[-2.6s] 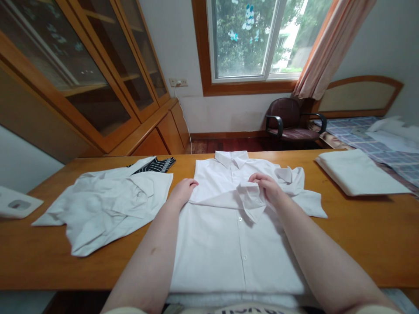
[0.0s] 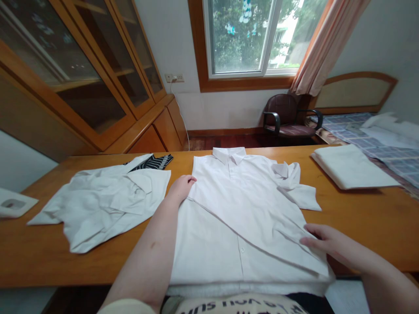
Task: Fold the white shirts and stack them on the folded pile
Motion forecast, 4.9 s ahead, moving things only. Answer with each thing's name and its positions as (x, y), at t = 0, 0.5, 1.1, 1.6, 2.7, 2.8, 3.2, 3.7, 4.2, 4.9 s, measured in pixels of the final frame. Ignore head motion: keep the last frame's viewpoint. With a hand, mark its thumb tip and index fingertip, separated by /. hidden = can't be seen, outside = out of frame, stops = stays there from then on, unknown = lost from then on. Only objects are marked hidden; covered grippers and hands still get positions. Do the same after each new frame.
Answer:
white collared button-up shirt: (237, 217) (237, 217) (236, 217) (237, 216) (233, 214) (233, 214) (232, 210) stops
left hand: (193, 181)/(195, 182) (192, 181)/(196, 176) (192, 181)/(196, 176) (192, 181)/(196, 176) (207, 185)/(201, 173) (207, 184)/(201, 172) (207, 177)/(201, 166) unknown

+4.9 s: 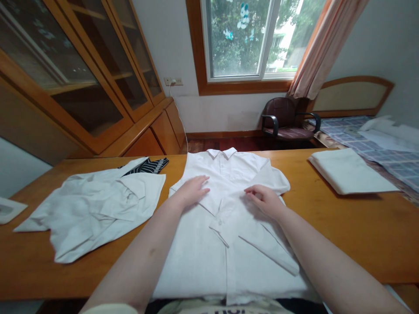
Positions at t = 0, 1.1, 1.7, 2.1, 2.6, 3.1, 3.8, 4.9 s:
left hand: (208, 190)/(209, 179) (198, 210)/(203, 210) (180, 192)/(183, 190) (191, 194)/(192, 193) (189, 211)/(200, 200) (189, 218)/(201, 210) (195, 206)/(200, 200) (199, 241)/(205, 237)
right hand: (250, 195)/(245, 194) (271, 179)/(270, 180) (263, 187)/(265, 176) (276, 178)/(274, 179) (275, 181)/(272, 181) (276, 182)/(273, 181) (272, 183)/(271, 181) (267, 179)/(263, 178)

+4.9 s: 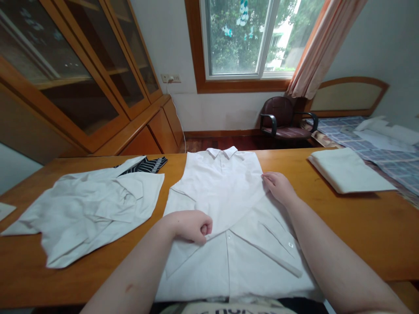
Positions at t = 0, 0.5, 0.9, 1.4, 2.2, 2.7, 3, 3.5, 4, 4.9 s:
left hand: (200, 242)/(205, 238) (214, 218)/(213, 218) (208, 201)/(211, 196) (207, 201)/(212, 195) (207, 199)/(212, 195) (208, 199)/(212, 195) (207, 199)/(212, 195) (207, 200)/(212, 194) (207, 199)/(212, 194) (172, 233)/(170, 236)
right hand: (267, 178)/(263, 177) (264, 181)/(262, 178) (266, 178)/(265, 172) (269, 178)/(271, 183) (266, 176)/(266, 172) (242, 168)/(246, 160) (243, 167)/(248, 159) (242, 166)/(247, 157) (241, 170)/(246, 160) unknown

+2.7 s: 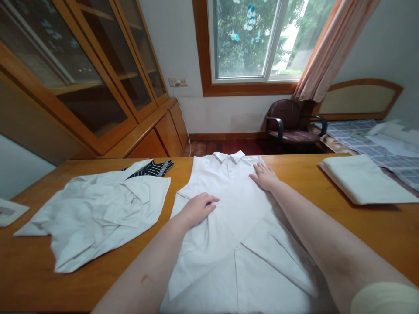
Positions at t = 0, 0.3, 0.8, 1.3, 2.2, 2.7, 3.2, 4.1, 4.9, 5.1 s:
white collared button-up shirt: (234, 223) (234, 224) (234, 223) (234, 223) (234, 222) (235, 223) (234, 223) (235, 243) stops
left hand: (215, 205)/(219, 201) (215, 206)/(219, 201) (214, 206)/(219, 201) (214, 206)/(219, 200) (179, 240)/(176, 243) (195, 243)/(195, 229) (222, 190)/(217, 175) (225, 204)/(217, 196) (223, 182)/(218, 173) (224, 182)/(218, 172)

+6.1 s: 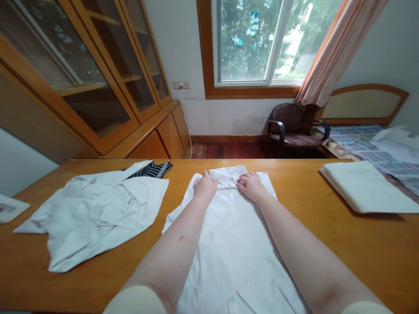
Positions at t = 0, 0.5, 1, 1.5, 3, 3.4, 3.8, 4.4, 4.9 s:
left hand: (216, 180)/(210, 174) (218, 180)/(221, 175) (218, 180)/(216, 172) (217, 178)/(217, 173) (226, 185)/(229, 181) (219, 181)/(223, 179) (225, 186)/(229, 179) (219, 180)/(216, 182) (217, 180)/(217, 178)
right hand: (237, 183)/(237, 183) (233, 184)/(232, 174) (230, 193)/(228, 182) (232, 188)/(229, 179) (227, 188)/(237, 184) (229, 190)/(227, 179) (229, 189)/(228, 173) (243, 177)/(244, 168) (243, 176)/(248, 166)

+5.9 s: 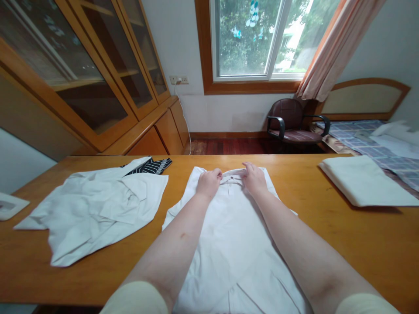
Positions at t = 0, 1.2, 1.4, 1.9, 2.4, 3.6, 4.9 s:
left hand: (220, 177)/(222, 176) (218, 172)/(217, 177) (222, 177)/(218, 185) (223, 180)/(221, 169) (220, 178)/(215, 170) (217, 178)/(209, 168) unknown
right hand: (246, 174)/(243, 167) (249, 170)/(250, 166) (245, 171)/(246, 173) (235, 178)/(237, 168) (236, 178)/(238, 172) (241, 177)/(250, 167) (244, 175)/(256, 166)

